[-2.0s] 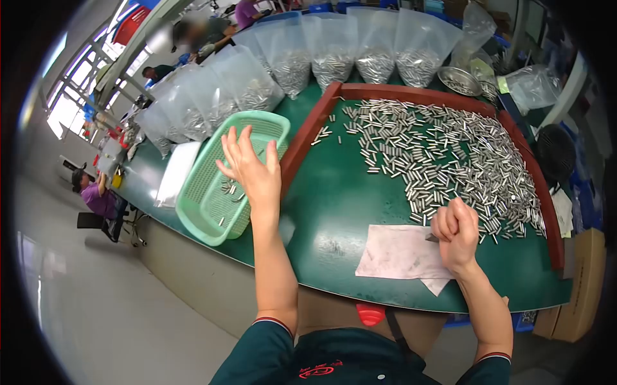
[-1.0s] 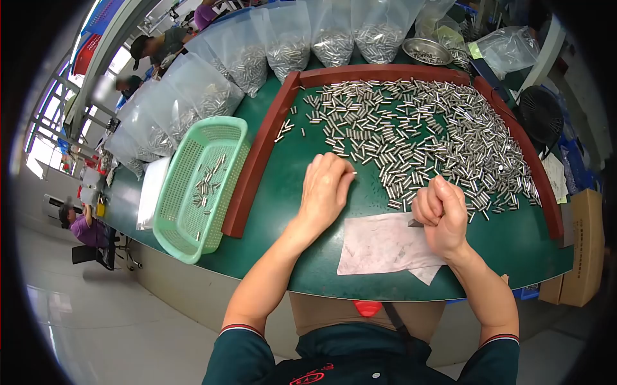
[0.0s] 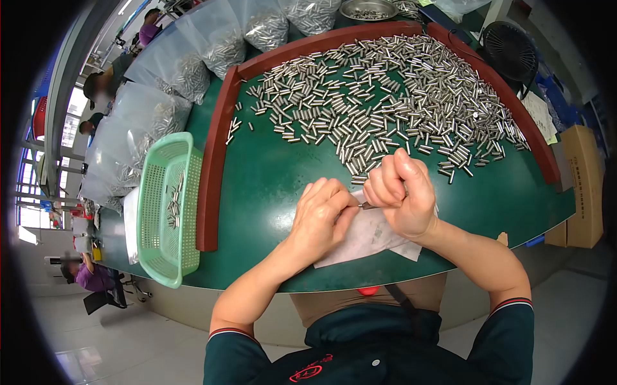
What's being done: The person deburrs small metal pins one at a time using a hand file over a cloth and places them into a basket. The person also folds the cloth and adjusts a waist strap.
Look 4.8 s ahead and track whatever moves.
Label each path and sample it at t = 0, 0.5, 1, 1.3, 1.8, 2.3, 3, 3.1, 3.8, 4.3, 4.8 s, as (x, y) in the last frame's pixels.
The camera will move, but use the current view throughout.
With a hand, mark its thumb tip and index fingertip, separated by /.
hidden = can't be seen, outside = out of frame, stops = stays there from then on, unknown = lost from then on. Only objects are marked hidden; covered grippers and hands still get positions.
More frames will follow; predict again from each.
hand file with taped handle: (373, 202) (367, 205) (397, 194) (416, 187) (430, 196) (417, 212) stops
small metal pin: (339, 188) (359, 205) (353, 201) (147, 192) (128, 230) hidden hidden hidden hidden hidden hidden

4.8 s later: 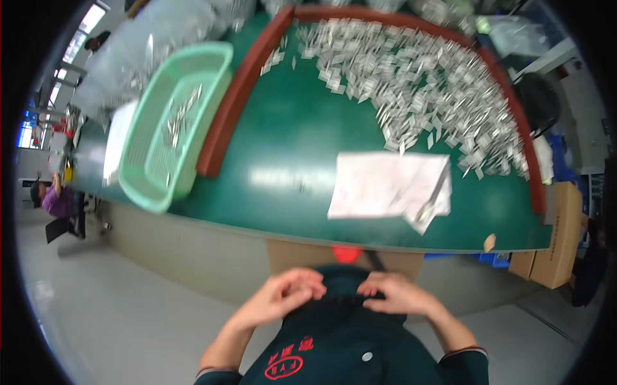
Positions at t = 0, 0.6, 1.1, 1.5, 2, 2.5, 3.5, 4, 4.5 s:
stained white cloth: (389, 186) (389, 186) (381, 180) (394, 182) (411, 179) (409, 177) (406, 176) (396, 175) (375, 175)
left hand: (307, 290)/(316, 278) (375, 200)/(390, 185) (339, 172)/(347, 153) (346, 167)/(351, 154) (363, 168)/(347, 166) (353, 172)/(344, 167) (357, 178)/(342, 179) (342, 182)/(344, 169) (343, 185)/(330, 172)
right hand: (366, 307)/(362, 294) (456, 210)/(458, 207) (382, 213)/(387, 211) (360, 209)/(366, 199) (359, 212)/(354, 190) (358, 212)/(352, 189) (359, 214)/(349, 191) (364, 213)/(354, 192) (369, 210)/(360, 194)

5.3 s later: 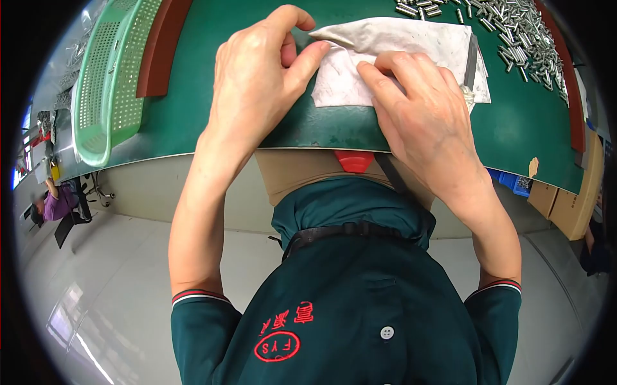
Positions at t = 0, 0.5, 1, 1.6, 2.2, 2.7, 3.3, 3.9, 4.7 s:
hand file with taped handle: (469, 73) (469, 73) (469, 73) (469, 73) (477, 74) (482, 79) (467, 16) (477, 34) (477, 34)
stained white cloth: (393, 53) (389, 54) (398, 65) (398, 65) (403, 63) (412, 70) (394, 68) stops
left hand: (324, 47)/(309, 31) (300, 40)/(285, 30) (274, 50)/(263, 40) (280, 56)/(270, 43) (334, 36)/(336, 3) (366, 73)/(366, 44) outside outside outside
right hand: (386, 98)/(370, 72) (394, 103)/(374, 74) (424, 133)/(411, 105) (464, 150)/(462, 127) (495, 128)/(496, 111) (526, 78)/(517, 62) unknown

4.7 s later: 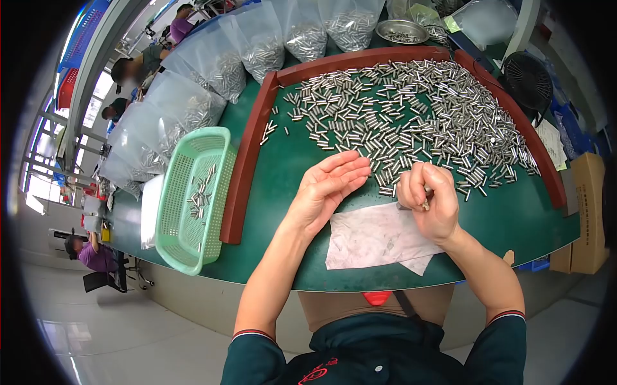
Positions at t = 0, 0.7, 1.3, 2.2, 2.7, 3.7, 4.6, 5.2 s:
hand file with taped handle: (417, 202) (410, 222) (402, 238) stops
left hand: (348, 176)/(354, 154) (303, 329)/(304, 321) (329, 342)/(331, 336) (340, 337)/(343, 331) (386, 334)/(385, 326) (386, 349)/(386, 337) (388, 348)/(392, 336) (389, 343)/(393, 330)
right hand: (423, 165)/(421, 200) (373, 259)/(375, 256) (366, 337)/(367, 332) (437, 335)/(430, 330) (431, 333)/(428, 328) (415, 364)/(417, 354) (405, 345)/(408, 349) (404, 339)/(405, 339)

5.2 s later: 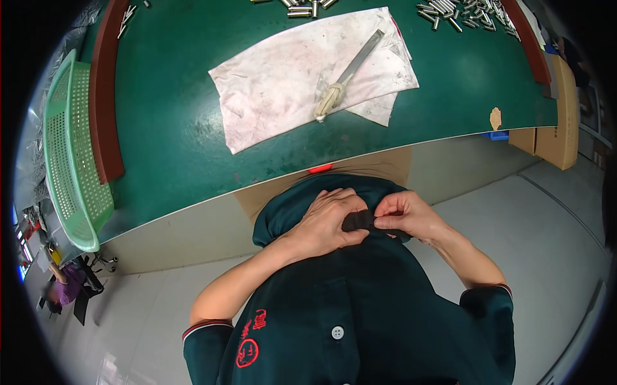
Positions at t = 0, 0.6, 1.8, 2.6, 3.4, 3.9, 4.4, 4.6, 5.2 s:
hand file with taped handle: (346, 76) (346, 76) (346, 76) (346, 76) (346, 76) (346, 76) (346, 76) (333, 111) (429, 13)
stained white cloth: (311, 77) (311, 77) (311, 77) (311, 77) (311, 77) (311, 77) (311, 77) (311, 77) (365, 72)
small metal pin: outside outside outside outside outside outside outside (272, 2) (291, 37)
left hand: (358, 234)/(358, 216) (361, 233)/(356, 215) (357, 233)/(353, 198) (352, 229)/(353, 210) (343, 211)/(339, 196) (314, 271)/(314, 250) (226, 1)/outside outside (268, 40)/(263, 35)
right hand: (375, 224)/(376, 225) (379, 222)/(375, 208) (370, 235)/(367, 223) (381, 231)/(377, 212) (423, 229)/(427, 233) (464, 193)/(467, 183) (364, 108)/(343, 93) (370, 113)/(335, 83) (441, 7)/outside

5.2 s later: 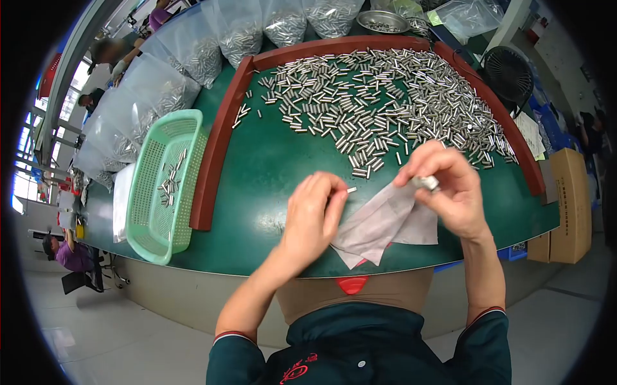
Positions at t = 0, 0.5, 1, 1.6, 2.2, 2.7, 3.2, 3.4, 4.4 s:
hand file with taped handle: (424, 183) (414, 201) (432, 192) (368, 220) (275, 326) (428, 193) (401, 205) (399, 202) (404, 184)
stained white cloth: (386, 221) (382, 221) (388, 224) (327, 259) (226, 320) (364, 221) (372, 223) stops
small metal pin: (350, 191) (350, 272) hidden hidden hidden hidden (342, 201) (356, 204) (351, 202)
left hand: (339, 197)/(337, 193) (342, 273)/(338, 269) (327, 224)/(317, 231) (263, 274)/(249, 275) (188, 339)/(181, 342) (317, 206)/(306, 202) (335, 212)/(346, 200) (351, 215)/(356, 204) (347, 204)/(344, 199)
right hand: (415, 193)/(419, 175) (422, 205)/(419, 201) (425, 199)/(422, 193) (364, 240)/(359, 229) (262, 337)/(256, 330) (422, 204)/(419, 195) (435, 165)/(431, 200) (412, 165)/(409, 202) (418, 138)/(414, 183)

